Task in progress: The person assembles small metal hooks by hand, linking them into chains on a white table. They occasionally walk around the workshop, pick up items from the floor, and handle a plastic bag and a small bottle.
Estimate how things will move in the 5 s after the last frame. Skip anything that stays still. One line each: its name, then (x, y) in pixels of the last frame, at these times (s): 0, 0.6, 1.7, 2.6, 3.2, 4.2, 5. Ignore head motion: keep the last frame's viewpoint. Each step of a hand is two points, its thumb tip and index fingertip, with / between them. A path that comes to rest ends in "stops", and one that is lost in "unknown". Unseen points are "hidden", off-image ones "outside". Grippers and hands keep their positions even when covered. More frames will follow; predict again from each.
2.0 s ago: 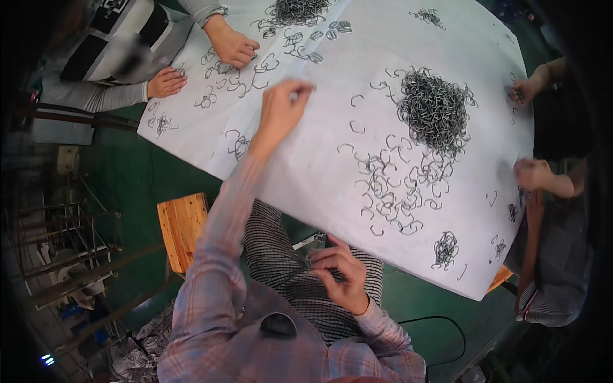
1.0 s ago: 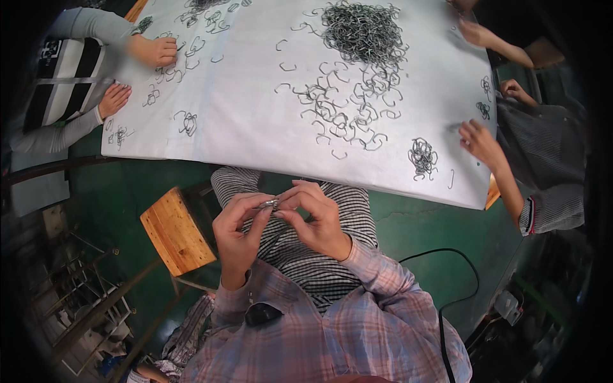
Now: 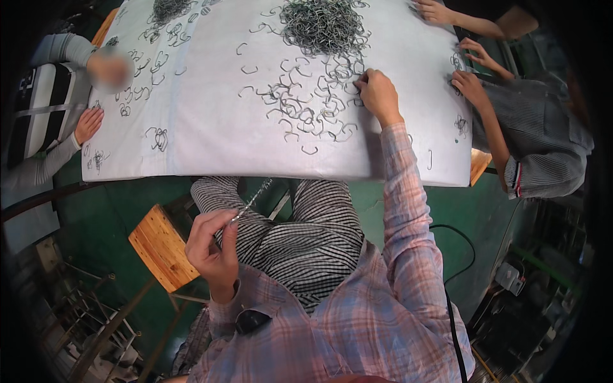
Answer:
chain of metal hooks and buckles: (251, 201) (263, 198) (255, 187) (248, 170) (209, 181) outside outside
left hand: (232, 220)/(229, 214) (235, 221)/(232, 214) (219, 217)/(214, 207) (213, 209)/(202, 199) (164, 253)/(141, 253) outside unknown
right hand: (358, 81)/(363, 81) (301, 119)/(306, 90) (370, 62)/(366, 54) (216, 195)/(217, 191) (144, 268)/(142, 261) (198, 151)/(167, 162) (202, 144)/(179, 152)

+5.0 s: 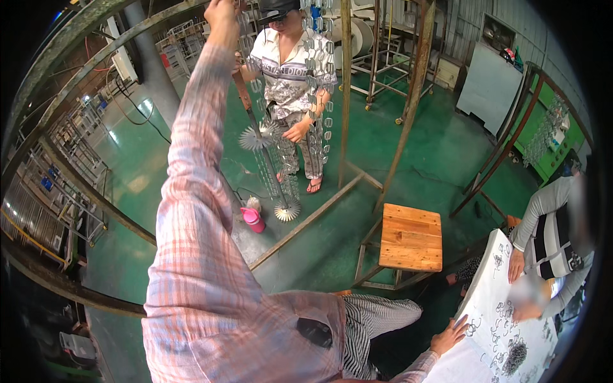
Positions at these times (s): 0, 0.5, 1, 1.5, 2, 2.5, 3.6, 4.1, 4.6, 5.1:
chain of metal hooks and buckles: (255, 86) (261, 110) (261, 110) hidden hidden hidden hidden hidden hidden hidden
bunch of flat metal buckles: hidden hidden hidden hidden (504, 378) outside outside outside (457, 374) (450, 373)
right hand: (444, 337)/(453, 320) (446, 339)/(453, 323) (444, 341)/(450, 325) (441, 333)/(448, 324) (398, 370)/(403, 368) outside outside outside stops

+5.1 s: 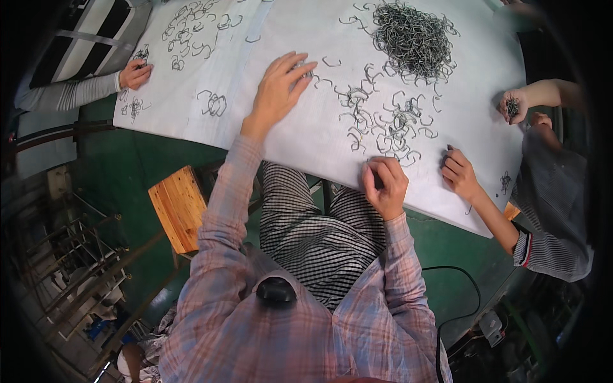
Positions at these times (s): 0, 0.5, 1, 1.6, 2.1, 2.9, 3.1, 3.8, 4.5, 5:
chain of metal hooks and buckles: hidden hidden hidden (315, 151) (319, 173) (313, 181) (314, 183) (319, 176) (318, 214) (326, 193)
bunch of flat metal buckles: (303, 73) (299, 95) stops
left hand: (307, 79)/(313, 65) (280, 110)/(274, 95) (299, 138)/(294, 131) (294, 140)/(294, 128) (295, 129)/(290, 118) (308, 186)/(305, 178) (307, 188)/(304, 181) (314, 184)/(306, 172) (295, 108)/(284, 102) (323, 197)/(328, 181)
right hand: (368, 167)/(371, 167) (334, 59)/(340, 54) (332, 129)/(329, 123) (320, 157)/(324, 151) (318, 181)/(323, 175) (372, 127)/(374, 126) (366, 113)/(371, 113) (340, 176)/(341, 174) (325, 218)/(332, 216) (332, 200)/(337, 200)

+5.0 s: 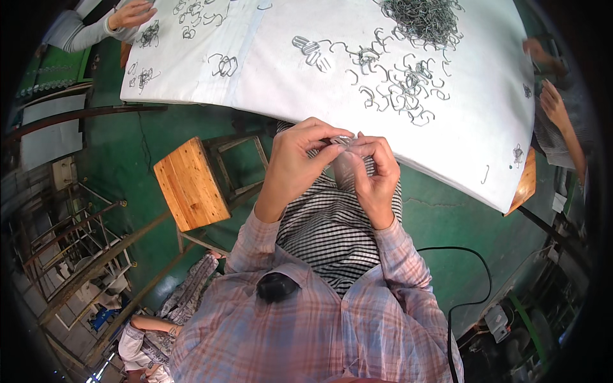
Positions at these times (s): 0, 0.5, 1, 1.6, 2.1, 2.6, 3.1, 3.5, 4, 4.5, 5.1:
chain of metal hooks and buckles: (342, 144) (330, 148) (331, 152) (335, 147) (341, 152) (333, 161) (337, 142) (337, 146) (329, 142) (337, 142) (340, 154)
left hand: (339, 148)/(344, 131) (322, 154)/(324, 143) (324, 156)/(327, 147) (333, 153)/(324, 136) (310, 103)/(313, 89) (288, 69)/(286, 58) (330, 145)/(327, 133) (329, 154)/(326, 142) (323, 150)/(319, 140) (328, 150)/(324, 137) (318, 59)/(309, 54)
right hand: (348, 153)/(354, 152) (374, 97)/(379, 95) (379, 98)/(380, 96) (359, 142)/(359, 140) (347, 160)/(353, 158) (338, 166)/(345, 163) (342, 152)/(347, 150) (368, 94)/(368, 91) (359, 113)/(359, 111) (341, 145)/(347, 139) (342, 160)/(348, 156)

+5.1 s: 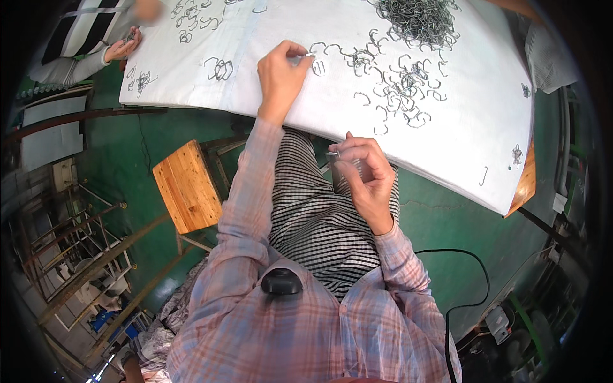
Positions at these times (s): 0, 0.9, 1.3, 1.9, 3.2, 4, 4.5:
chain of metal hooks and buckles: (332, 157) (341, 151) (335, 153) (332, 157) (331, 162) (336, 140) (333, 152)
left hand: (311, 62)/(303, 57) (330, 157)/(330, 146) (323, 163)/(323, 152) (320, 165)/(322, 156) (307, 97)/(306, 81) (327, 140)/(325, 132) (325, 155)/(322, 148)
right hand: (335, 163)/(341, 159) (411, 120)/(411, 115) (416, 98)/(418, 95) (422, 100)/(421, 97) (339, 168)/(343, 167) (339, 153)/(343, 148) (411, 139)/(412, 134)

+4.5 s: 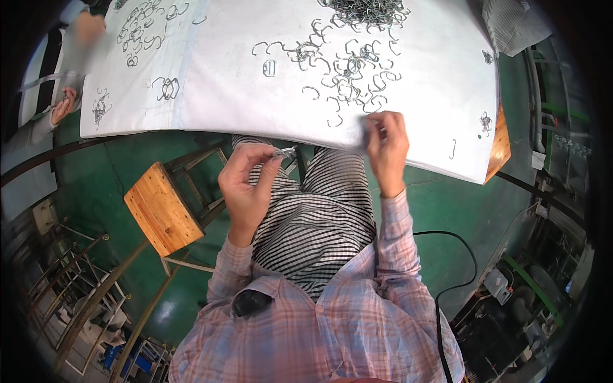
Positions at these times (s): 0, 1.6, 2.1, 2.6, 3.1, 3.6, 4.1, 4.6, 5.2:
chain of metal hooks and buckles: (285, 153) (286, 149) (288, 156) (294, 163) (298, 156) (293, 149) (266, 168) (257, 178) (232, 169)
flat oval metal buckle: (269, 68) (269, 68) (269, 68) (277, 66) (292, 121) (292, 147) hidden hidden hidden
left hand: (278, 158)/(273, 152) (278, 158)/(272, 148) (265, 119)/(262, 108) (280, 76)/(268, 65) (288, 124)/(292, 113) (284, 154)/(282, 134) (258, 174)/(254, 161) (246, 180)/(240, 164) (239, 175)/(224, 160)
right hand: (369, 125)/(368, 119) (309, 150)/(309, 147) (289, 164)/(297, 159) (297, 164)/(302, 161) (300, 158)/(306, 154) (298, 160)/(305, 153) (343, 46)/(350, 47) (341, 50)/(338, 47) (242, 174)/(243, 166)

